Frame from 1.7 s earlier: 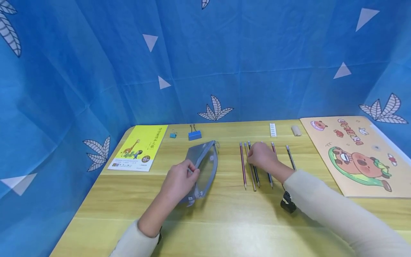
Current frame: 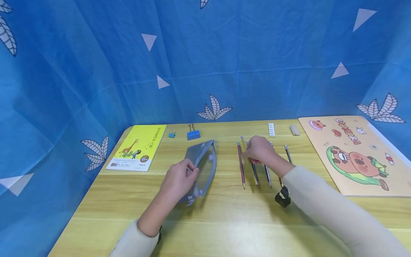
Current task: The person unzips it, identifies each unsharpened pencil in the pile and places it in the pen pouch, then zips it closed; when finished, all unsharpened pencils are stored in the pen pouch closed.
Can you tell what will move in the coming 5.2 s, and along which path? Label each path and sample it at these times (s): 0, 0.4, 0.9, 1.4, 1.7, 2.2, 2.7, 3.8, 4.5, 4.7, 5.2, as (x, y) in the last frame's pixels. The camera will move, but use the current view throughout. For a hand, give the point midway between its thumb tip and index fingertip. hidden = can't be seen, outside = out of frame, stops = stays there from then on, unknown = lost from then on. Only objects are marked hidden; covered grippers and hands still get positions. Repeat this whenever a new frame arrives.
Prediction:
yellow unsharpened pencil: (249, 160) (229, 176) (213, 169) (206, 169) (203, 170) hidden hidden hidden hidden hidden hidden
left hand: (198, 171) (198, 170) (198, 170) (198, 170) (198, 170) (197, 170) (198, 173) (185, 161) (219, 170) (221, 173) (227, 177)
right hand: (249, 156) (226, 167) (214, 161) (209, 159) (210, 162) (225, 151) (223, 142) (229, 156) (227, 159) (227, 161) (226, 163)

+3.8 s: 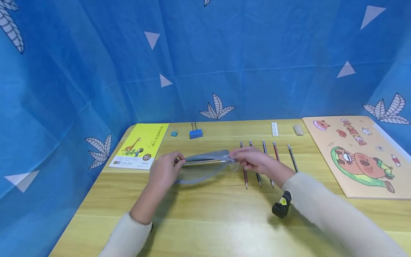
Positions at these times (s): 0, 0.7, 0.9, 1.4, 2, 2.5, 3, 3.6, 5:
gray mesh pen pouch: (203, 166) (195, 166) (194, 165) (195, 166) (196, 164) (202, 157) stops
left hand: (187, 161) (221, 170) (223, 173) (229, 176) (224, 170) (219, 169) (198, 166) (174, 162) (162, 165)
right hand: (231, 156) (229, 158) (229, 160) (228, 163) (228, 161) (231, 160) (238, 157) (241, 155) (241, 153)

